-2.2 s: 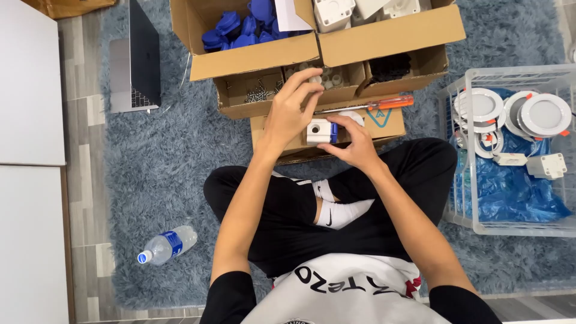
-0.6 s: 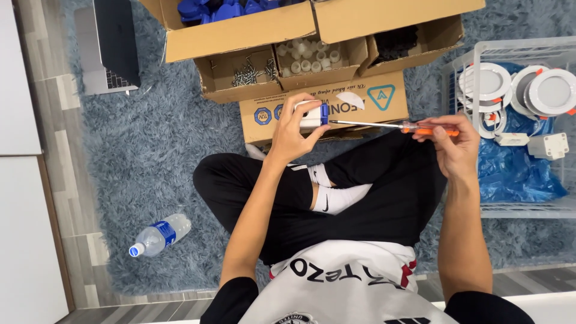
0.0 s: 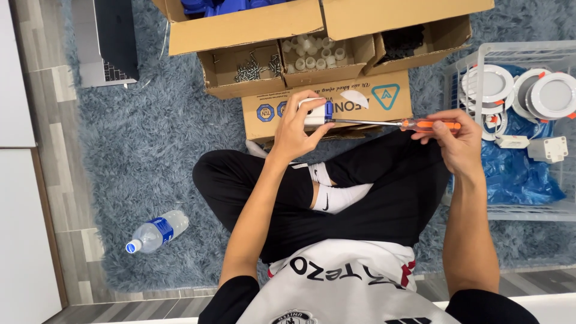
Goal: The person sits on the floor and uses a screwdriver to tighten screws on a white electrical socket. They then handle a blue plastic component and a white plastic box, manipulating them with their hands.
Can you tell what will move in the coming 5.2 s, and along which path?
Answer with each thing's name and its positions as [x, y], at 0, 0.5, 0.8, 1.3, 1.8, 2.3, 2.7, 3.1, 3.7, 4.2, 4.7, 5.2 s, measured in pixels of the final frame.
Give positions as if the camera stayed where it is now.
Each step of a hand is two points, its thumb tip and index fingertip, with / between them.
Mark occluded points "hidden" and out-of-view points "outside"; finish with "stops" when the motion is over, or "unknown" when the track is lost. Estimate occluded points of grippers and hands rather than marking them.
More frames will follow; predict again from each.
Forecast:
right hand: [434, 122]/[430, 119] [428, 118]/[423, 126] [425, 133]/[428, 120] [424, 118]/[417, 122] [425, 114]/[413, 118] [420, 129]/[421, 113] [421, 125]/[419, 119] [425, 117]/[415, 120] [423, 117]/[413, 122] [415, 133]/[421, 117] [419, 132]/[426, 120] [423, 125]/[422, 119]

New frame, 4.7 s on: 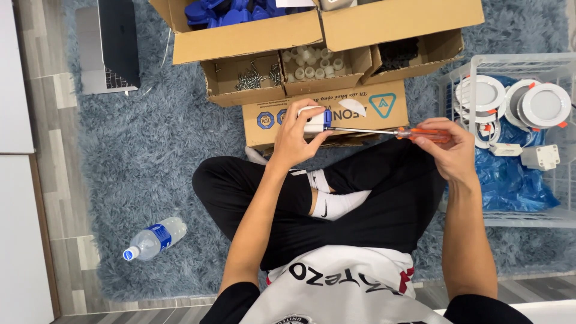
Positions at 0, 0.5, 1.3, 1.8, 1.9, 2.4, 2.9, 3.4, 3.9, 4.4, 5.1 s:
orange-handled screwdriver: [394, 132] [395, 133] [396, 132] [400, 132] [401, 130] [410, 123] [411, 123] [409, 129] [397, 132] stops
left hand: [331, 131]/[323, 109] [328, 129]/[323, 109] [325, 129]/[321, 110] [329, 126]/[324, 109] [327, 124]/[326, 110] [267, 78]/[263, 80] [326, 133]/[316, 98] [322, 129]/[323, 113] [329, 137]/[325, 116] stops
right hand: [417, 140]/[423, 129] [420, 133]/[419, 128] [421, 141]/[426, 129] [425, 144]/[431, 135] [425, 143]/[433, 135] [436, 138]/[442, 130] [445, 132]/[448, 124] [446, 134]/[447, 127] [433, 135]/[435, 130] [433, 127]/[421, 133] [417, 142]/[418, 126]

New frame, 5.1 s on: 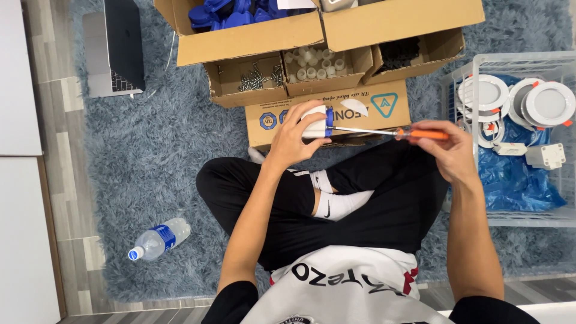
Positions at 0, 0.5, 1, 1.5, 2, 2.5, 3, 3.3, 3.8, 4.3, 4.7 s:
right hand: [418, 141]/[418, 126] [420, 141]/[424, 130] [423, 131]/[423, 123] [425, 124]/[416, 122] [414, 132]/[415, 119] [413, 137]/[419, 124] [418, 134]/[419, 124] [414, 134]/[414, 122] [414, 141]/[421, 125] [419, 139]/[423, 127] [424, 132]/[419, 128]

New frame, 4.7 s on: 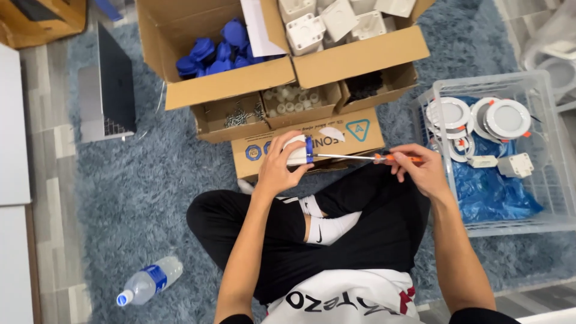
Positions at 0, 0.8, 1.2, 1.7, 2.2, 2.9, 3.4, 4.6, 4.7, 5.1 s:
orange-handled screwdriver: [372, 158] [373, 158] [374, 157] [374, 158] [373, 158] [382, 151] [384, 148] [374, 157] stops
left hand: [312, 164]/[305, 143] [312, 164]/[306, 145] [313, 165]/[306, 145] [311, 159]/[310, 148] [308, 158]/[309, 155] [267, 124]/[270, 126] [306, 159]/[295, 137] [309, 156]/[306, 147] [309, 156]/[307, 147] [308, 155]/[311, 147]
right hand: [397, 152]/[392, 149] [396, 158]/[396, 150] [392, 168]/[399, 160] [392, 168]/[399, 161] [393, 168]/[399, 161] [406, 165]/[411, 160] [420, 155]/[413, 150] [410, 158]/[407, 154] [408, 157]/[407, 152] [405, 154]/[402, 151]

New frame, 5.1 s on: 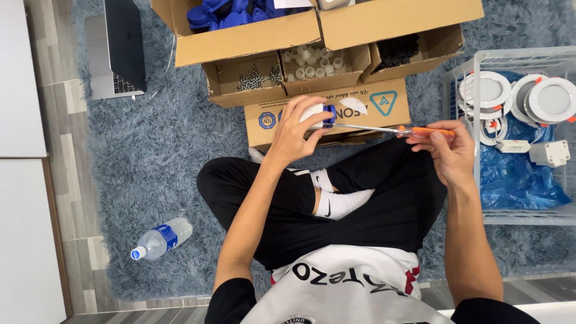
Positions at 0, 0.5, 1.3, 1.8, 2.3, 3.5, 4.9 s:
right hand: [433, 132]/[430, 129] [423, 133]/[420, 130] [419, 136]/[417, 127] [419, 130]/[414, 130] [419, 133]/[414, 126] [414, 141]/[418, 127] [423, 128]/[414, 129]

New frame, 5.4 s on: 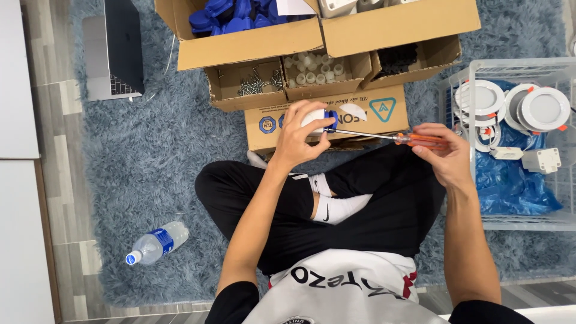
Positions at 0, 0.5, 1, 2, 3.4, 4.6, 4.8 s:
orange-handled screwdriver: [393, 138] [394, 139] [395, 137] [407, 136] [405, 134] [396, 136] [395, 137]
left hand: [324, 130]/[333, 121] [325, 129]/[333, 121] [325, 129]/[333, 121] [325, 123]/[325, 119] [332, 137]/[322, 115] [330, 136]/[331, 124] [330, 135]/[331, 124]
right hand: [413, 149]/[419, 133] [418, 147]/[423, 136] [422, 139]/[421, 133] [433, 148]/[438, 142] [442, 142]/[441, 133] [429, 128]/[423, 140] [424, 132]/[421, 140]

